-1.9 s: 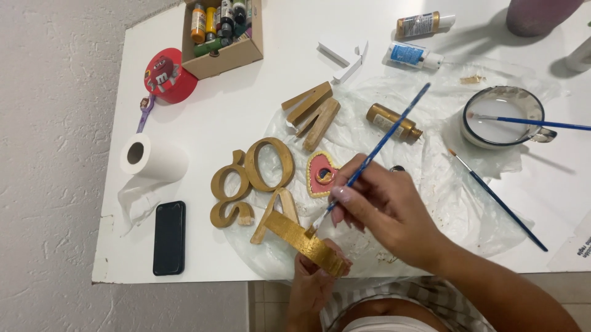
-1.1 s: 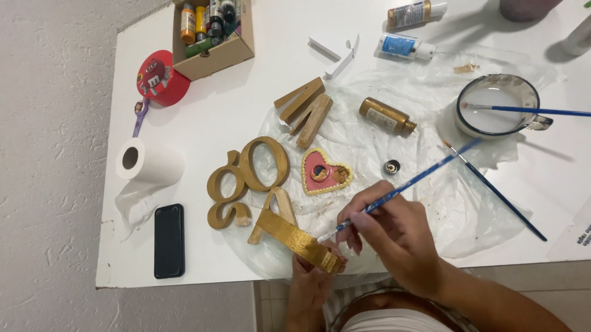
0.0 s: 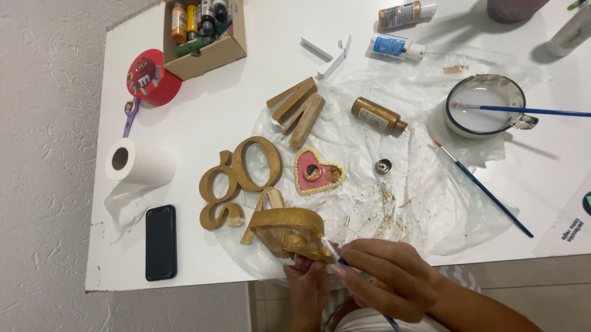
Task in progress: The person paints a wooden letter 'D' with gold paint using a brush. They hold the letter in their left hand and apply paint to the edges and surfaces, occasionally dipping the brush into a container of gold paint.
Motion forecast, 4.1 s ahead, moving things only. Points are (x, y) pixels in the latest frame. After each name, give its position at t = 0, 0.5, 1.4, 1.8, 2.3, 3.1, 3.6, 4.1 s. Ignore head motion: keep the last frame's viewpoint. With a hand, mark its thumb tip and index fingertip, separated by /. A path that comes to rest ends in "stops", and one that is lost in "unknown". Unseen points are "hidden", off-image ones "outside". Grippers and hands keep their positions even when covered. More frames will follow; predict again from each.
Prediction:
paint-smeared blue paintbrush: (362, 281) (362, 282) (380, 199) (390, 195) (371, 194) (408, 254) (422, 243) (416, 225)
left hand: (329, 260)/(317, 247) (325, 258)/(308, 264) (318, 271)/(321, 251) (320, 269)/(324, 251) (323, 269)/(330, 249) (323, 252)/(325, 236) (329, 253)/(326, 238) (326, 257)/(325, 235)
right hand: (346, 278)/(344, 269) (356, 281)/(348, 266) (358, 216)/(353, 218) (368, 208)/(363, 209) (352, 208)/(351, 214) (359, 249)/(351, 245) (364, 242)/(354, 239) (364, 222)/(355, 221)

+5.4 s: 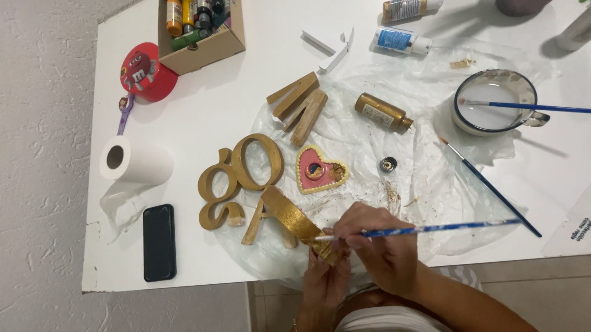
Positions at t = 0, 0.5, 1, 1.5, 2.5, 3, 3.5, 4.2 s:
gold wooden letter R: (297, 223) (298, 222) (298, 222) (298, 223) (295, 228) (287, 241) (286, 231) (306, 217)
paint-smeared blue paintbrush: (414, 231) (420, 231) (422, 236) (410, 221) (416, 206) (377, 188) (398, 187) (416, 285)
left hand: (327, 256)/(331, 229) (326, 256)/(331, 231) (327, 255)/(331, 232) (322, 253)/(330, 232) (324, 260)/(331, 239) (319, 267)/(322, 247) (311, 261)/(319, 242) (314, 260)/(330, 239)
right hand: (352, 238)/(338, 237) (357, 233)/(344, 232) (358, 236)/(350, 232) (358, 234)/(344, 237) (360, 214)/(361, 217) (348, 180)/(341, 173) (357, 179)/(349, 177) (375, 268)/(372, 265)

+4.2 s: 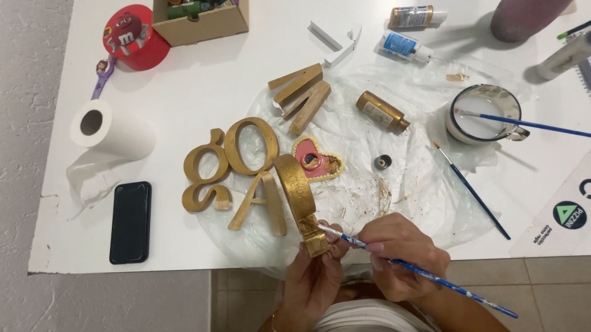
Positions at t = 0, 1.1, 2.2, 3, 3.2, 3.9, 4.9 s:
paint-smeared blue paintbrush: (416, 268) (420, 275) (413, 262) (418, 282) (418, 278) (424, 272) (442, 260)
right hand: (376, 251)/(373, 249) (383, 250)/(371, 245) (376, 246)/(376, 240) (383, 259)/(383, 259) (386, 260)/(391, 258) (387, 252)/(388, 245) (394, 235)/(386, 233)

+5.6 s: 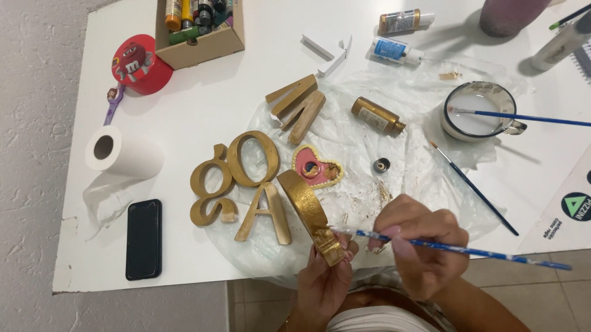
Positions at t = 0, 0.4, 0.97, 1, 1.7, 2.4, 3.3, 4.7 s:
gold wooden letter R: (309, 215) (310, 218) (311, 218) (311, 219) (314, 212) (322, 221) (315, 220) (317, 212)
paint-smeared blue paintbrush: (448, 248) (448, 227) (459, 203) (459, 197) (413, 210) (407, 208) (422, 223) (452, 226)
left hand: (326, 256)/(335, 236) (325, 258)/(337, 239) (329, 256)/(341, 239) (329, 256)/(340, 239) (325, 252)/(342, 227) (332, 260)/(345, 245) (322, 261)/(338, 247) (328, 255)/(334, 240)
right hand: (397, 229)/(393, 233) (395, 220)/(390, 220) (400, 200)/(403, 202) (405, 194)/(409, 197) (387, 214)/(382, 217) (386, 211)/(382, 221) (400, 230)/(389, 228) (412, 226)/(410, 231)

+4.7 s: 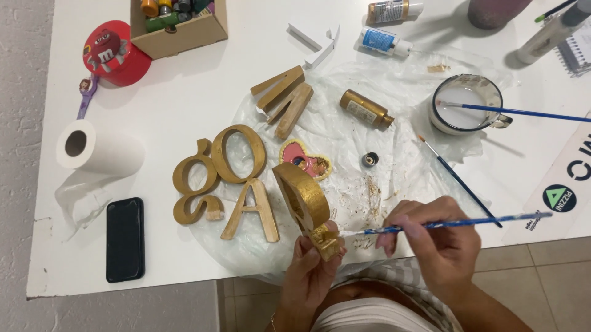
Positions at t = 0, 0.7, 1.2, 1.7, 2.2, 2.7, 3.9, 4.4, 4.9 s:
gold wooden letter R: (307, 208) (309, 208) (314, 211) (316, 213) (319, 213) (320, 213) (325, 215) (323, 213) (320, 209)
paint-smeared blue paintbrush: (443, 223) (420, 230) (426, 200) (419, 188) (410, 188) (412, 191) (424, 191) (441, 195) (441, 267)
left hand: (318, 252)/(324, 237) (319, 252)/(335, 233) (323, 254)/(336, 232) (323, 256)/(340, 230) (329, 256)/(335, 232) (331, 256)/(339, 224) (334, 257)/(343, 230) (331, 256)/(343, 233) (325, 253)/(335, 238)
right hand: (403, 224)/(400, 229) (384, 227)/(375, 223) (402, 199)/(397, 208) (392, 191)/(385, 205) (387, 195)/(380, 208) (389, 196)/(384, 212) (399, 196)/(390, 208) (421, 194)/(417, 207) (403, 250)/(381, 245)

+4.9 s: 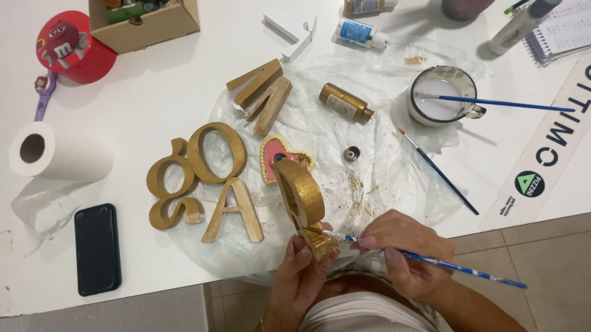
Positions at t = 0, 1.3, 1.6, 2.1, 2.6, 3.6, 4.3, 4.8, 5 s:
paint-smeared blue paintbrush: (425, 259) (396, 197) (403, 199) (415, 192) (448, 185) (491, 169) (347, 160) (386, 139) (394, 145)
left hand: (310, 250)/(320, 234) (313, 256)/(327, 238) (312, 255)/(320, 239) (319, 256)/(325, 228) (322, 247)/(302, 271) (293, 255)/(258, 233) (290, 241)/(278, 245) (302, 235)/(273, 232) (298, 232)/(273, 228)
right hand: (388, 245)/(365, 240) (377, 199)/(362, 209) (383, 202)/(368, 211) (397, 195)/(380, 210) (436, 181)/(421, 195) (458, 156)/(461, 155) (333, 160)/(324, 155) (391, 136)/(383, 136) (404, 141)/(395, 145)

